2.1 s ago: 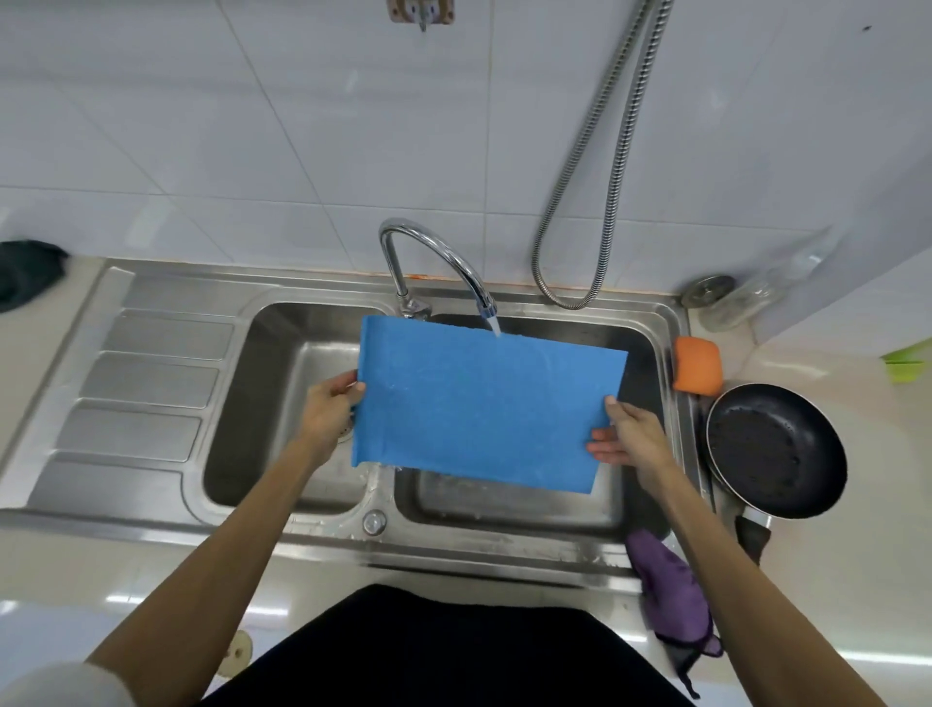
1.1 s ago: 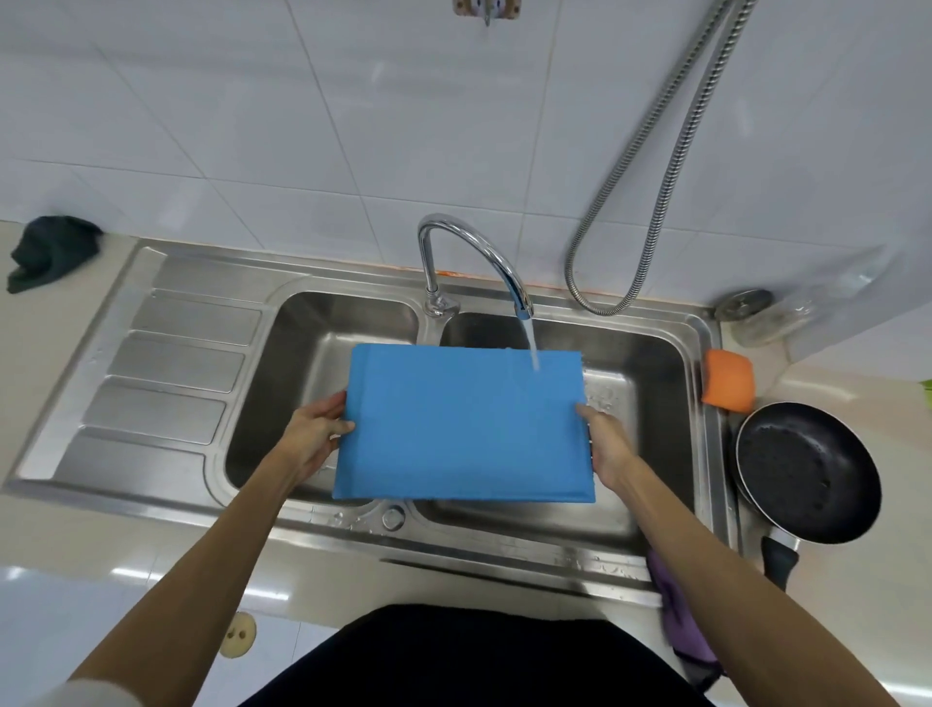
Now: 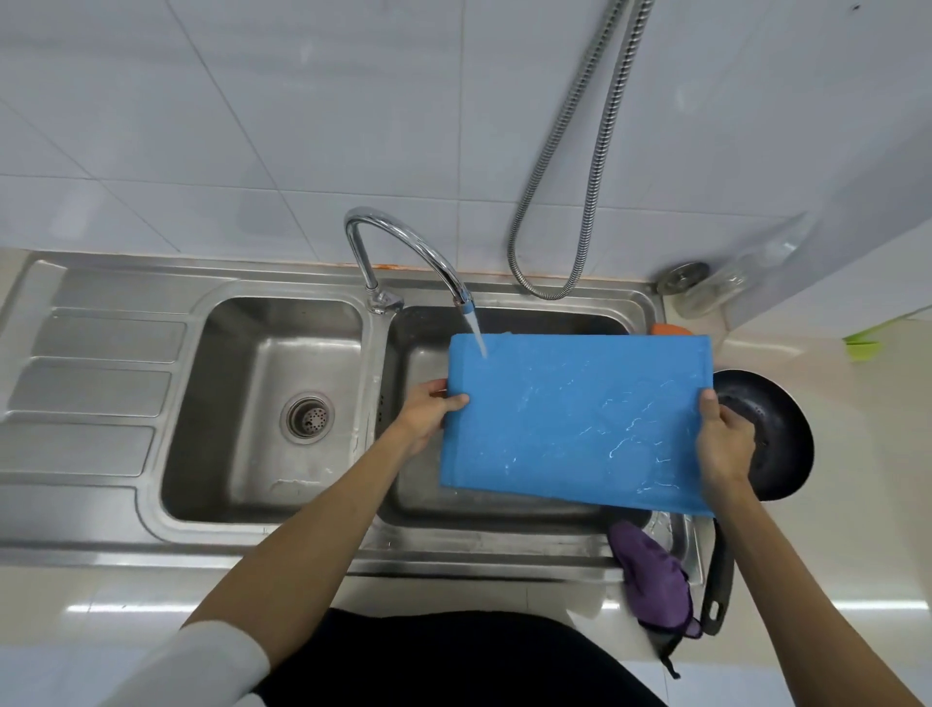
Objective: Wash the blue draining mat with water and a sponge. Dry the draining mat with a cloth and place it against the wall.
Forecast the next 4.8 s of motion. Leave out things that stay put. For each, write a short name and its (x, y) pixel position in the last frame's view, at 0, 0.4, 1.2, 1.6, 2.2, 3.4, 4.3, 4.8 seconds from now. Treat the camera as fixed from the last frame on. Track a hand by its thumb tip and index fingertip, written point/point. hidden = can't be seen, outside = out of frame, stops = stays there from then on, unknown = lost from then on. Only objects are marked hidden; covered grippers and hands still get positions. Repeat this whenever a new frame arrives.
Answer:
blue draining mat: (578, 420) (504, 413) (500, 423) (509, 433) (514, 422) (372, 438) (274, 447) (271, 431)
purple cloth with black trim: (655, 583) (655, 583) (655, 583) (655, 583) (655, 583) (634, 557) (356, 454) (180, 368)
chrome faucet handle: (390, 306) (390, 306) (390, 306) (391, 300) (388, 288) stops
left hand: (469, 401)/(466, 388) (410, 392)/(400, 372) (370, 328)/(358, 320) (381, 300)/(380, 293) (392, 320)/(393, 336) (272, 400)/(277, 408) (174, 413)/(193, 423) (148, 394)/(189, 407)
right hand: (709, 391)/(687, 419) (623, 397)/(604, 411) (621, 405)/(601, 419) (629, 410)/(605, 428) (634, 398)/(610, 417) (620, 594)/(634, 555) (368, 466)/(377, 422) (182, 369)/(201, 330)

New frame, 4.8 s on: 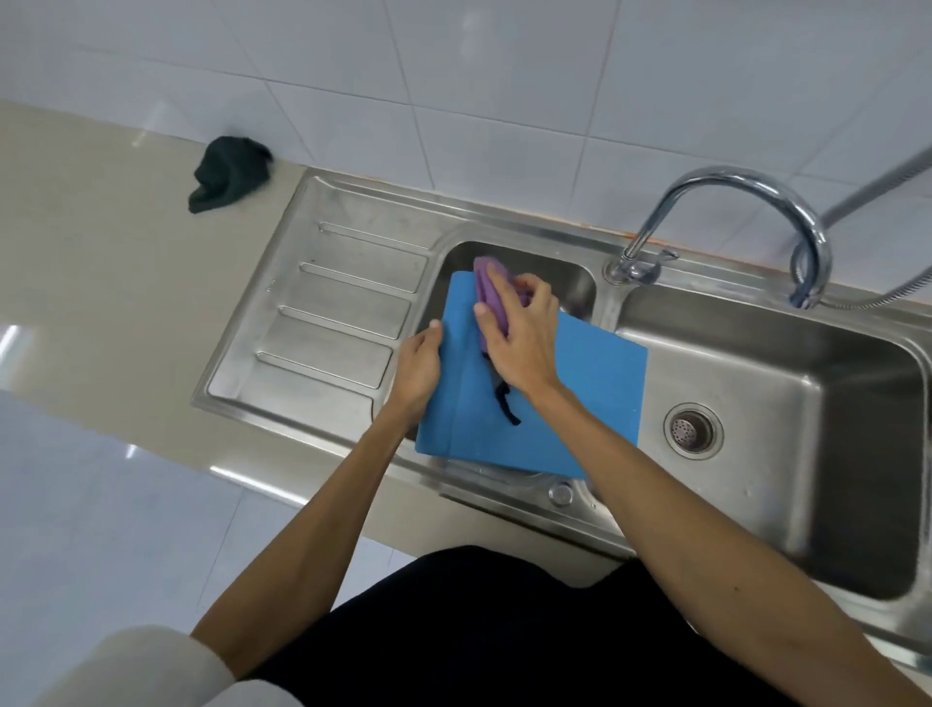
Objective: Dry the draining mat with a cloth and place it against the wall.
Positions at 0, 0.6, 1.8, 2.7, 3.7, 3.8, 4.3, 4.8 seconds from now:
blue draining mat: (539, 382) (551, 376) (551, 373) (556, 369) (564, 381) stops
purple cloth with black trim: (495, 303) (470, 298) (533, 378) (580, 340) (551, 351) (553, 352) (588, 387) (637, 321)
left hand: (441, 320)/(465, 341) (438, 306)/(487, 319) (482, 306)/(492, 322) (487, 309)/(496, 324) (494, 318)/(504, 333) stops
right hand: (481, 303)/(494, 268) (484, 341)/(475, 300) (543, 388)/(546, 350) (548, 363)/(583, 326) (545, 343)/(561, 347) (552, 343)/(566, 347) (600, 349)/(600, 357) (629, 317)/(639, 325)

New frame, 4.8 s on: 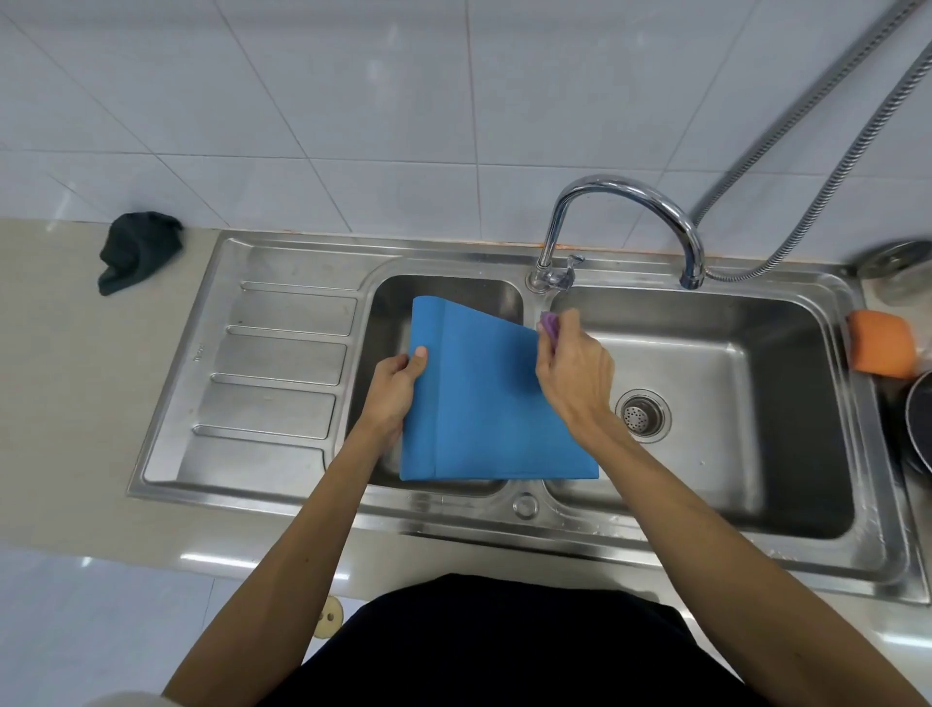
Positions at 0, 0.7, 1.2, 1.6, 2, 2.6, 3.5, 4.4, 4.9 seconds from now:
blue draining mat: (501, 396) (503, 408) (497, 414) (496, 407) (496, 401) (487, 381) (489, 385) (504, 371) (514, 387)
purple cloth with black trim: (549, 328) (498, 397) (460, 418) (467, 402) (504, 343) (569, 363) (565, 328) (436, 312) (459, 398)
left hand: (426, 349)/(439, 363) (405, 382)/(426, 387) (393, 387)/(413, 398) (401, 374)/(418, 386) (410, 353)/(422, 380) (412, 328)/(414, 365) (406, 350)/(403, 390) (403, 337)/(416, 358) (445, 306)/(449, 344)
right hand: (547, 324)/(559, 329) (447, 401)/(453, 396) (477, 370)/(490, 376) (453, 420)/(476, 378) (497, 352)/(519, 331) (571, 358)/(573, 349) (576, 317)/(566, 326) (444, 344)/(439, 308) (467, 423)/(470, 384)

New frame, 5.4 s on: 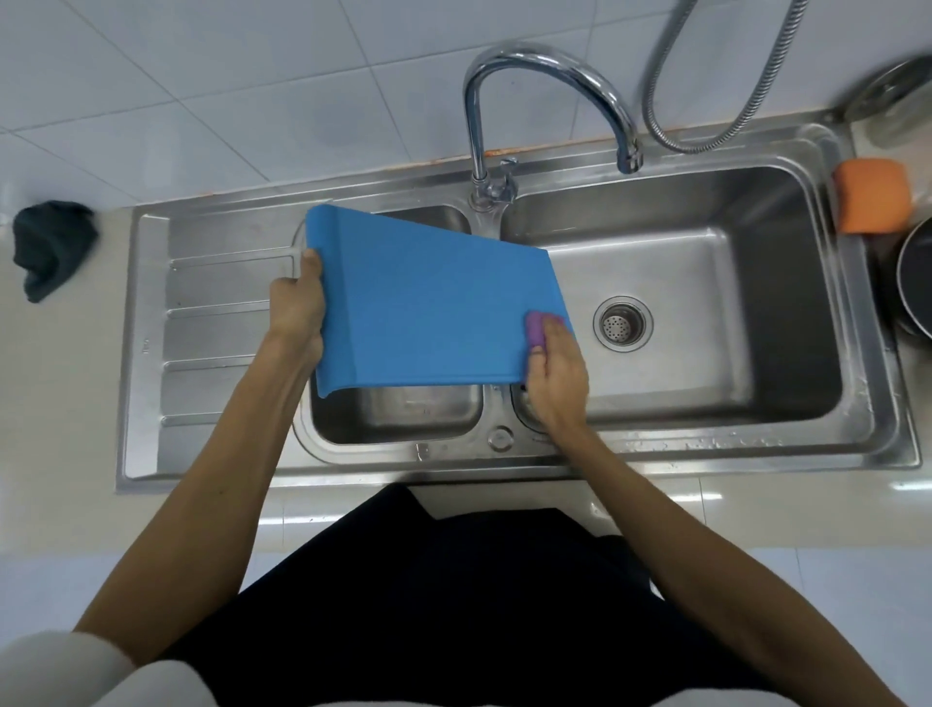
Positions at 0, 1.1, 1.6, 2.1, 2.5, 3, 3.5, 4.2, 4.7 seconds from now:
blue draining mat: (437, 306) (444, 344) (454, 321) (466, 311) (468, 343) (512, 378) (504, 337) (489, 326) (641, 267)
purple cloth with black trim: (537, 334) (491, 271) (390, 360) (491, 335) (545, 246) (487, 273) (343, 304) (592, 329) (808, 276)
left hand: (314, 250)/(332, 278) (324, 290)/(352, 322) (344, 265)/(365, 289) (323, 281)/(348, 308) (278, 324)/(354, 314) (343, 349)/(399, 370) (279, 304)/(365, 318) (278, 325)/(340, 339) (377, 241)/(437, 262)
right hand: (537, 341)/(545, 321) (497, 270)/(496, 275) (385, 397)/(393, 335) (495, 332)/(488, 308) (517, 272)/(492, 236) (472, 302)/(498, 235) (361, 356)/(351, 288) (584, 360)/(618, 299) (831, 306)/(830, 251)

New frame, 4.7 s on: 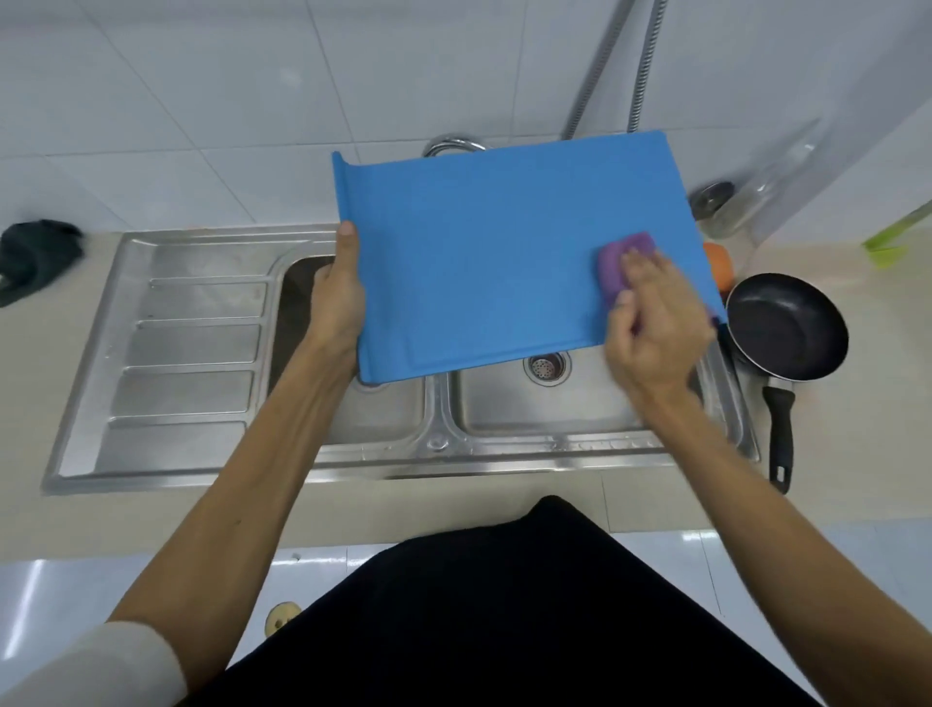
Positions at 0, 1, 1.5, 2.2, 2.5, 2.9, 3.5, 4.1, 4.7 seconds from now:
blue draining mat: (524, 255) (608, 223) (622, 214) (691, 196) (668, 191) (653, 157) (562, 129) (562, 141) (600, 179)
purple cloth with black trim: (622, 267) (510, 110) (626, 93) (564, 40) (468, 123) (458, 211) (723, 158) (705, 163) (494, 70)
left hand: (355, 220)/(393, 247) (441, 185)/(478, 219) (486, 147)/(475, 239) (469, 118)/(523, 175) (430, 134)/(502, 159) (381, 120)/(460, 179) (372, 106)/(402, 162) (400, 126)/(422, 185) (461, 131)/(454, 212)
right hand: (633, 282)/(634, 254) (518, 146)/(521, 88) (642, 98)/(630, 76) (595, 48)/outside (494, 149)/(477, 93) (478, 222)/(455, 178) (734, 176)/(768, 121) (696, 175)/(737, 139) (485, 103)/(496, 35)

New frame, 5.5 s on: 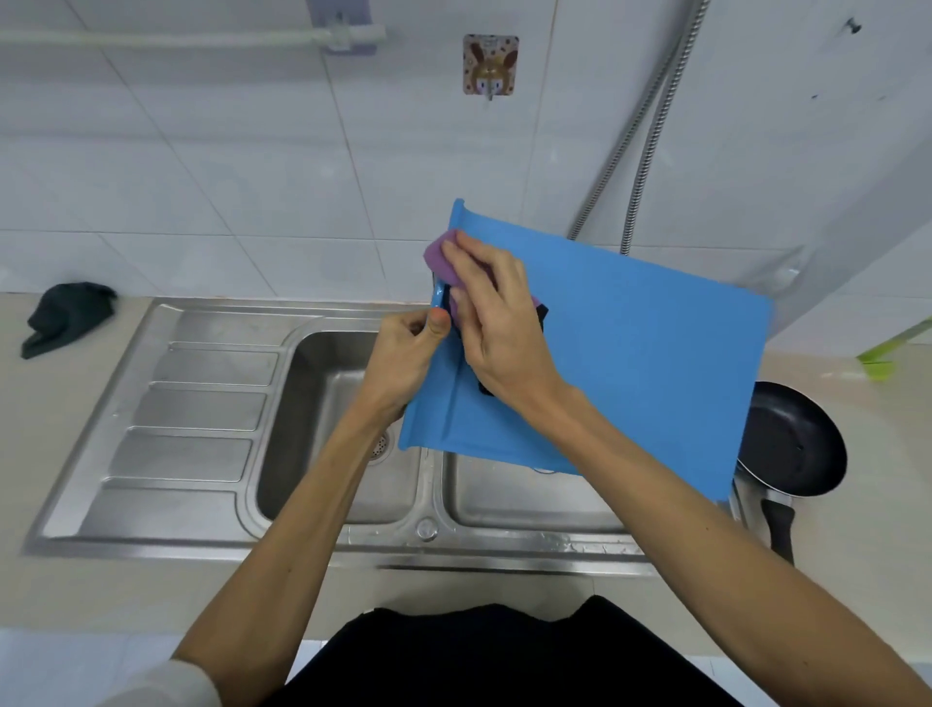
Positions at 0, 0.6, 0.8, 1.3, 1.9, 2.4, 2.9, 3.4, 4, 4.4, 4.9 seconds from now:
blue draining mat: (585, 354) (575, 324) (573, 299) (572, 302) (554, 338) (558, 303) (560, 318) (560, 332) (544, 329) (548, 322) (609, 324)
purple cloth with black trim: (446, 262) (424, 348) (422, 355) (422, 431) (442, 262) (432, 364) (565, 361) (585, 392) (656, 270) (686, 204) (520, 203)
left hand: (451, 296)/(437, 350) (365, 288)/(451, 313) (380, 281)/(435, 289) (371, 270)/(413, 293) (389, 265)/(430, 303) (376, 249)/(412, 273) (397, 253)/(431, 280) (389, 264)/(417, 287) (368, 283)/(412, 319) (392, 283)/(424, 313) (461, 256)/(475, 316)
right hand: (462, 286)/(457, 242) (426, 369)/(404, 330) (420, 378)/(396, 339) (424, 451)/(393, 431) (436, 292)/(456, 218) (439, 394)/(431, 346) (547, 390)/(570, 344) (601, 396)/(586, 358) (620, 306)/(592, 255) (687, 211)/(690, 159) (508, 240)/(541, 175)

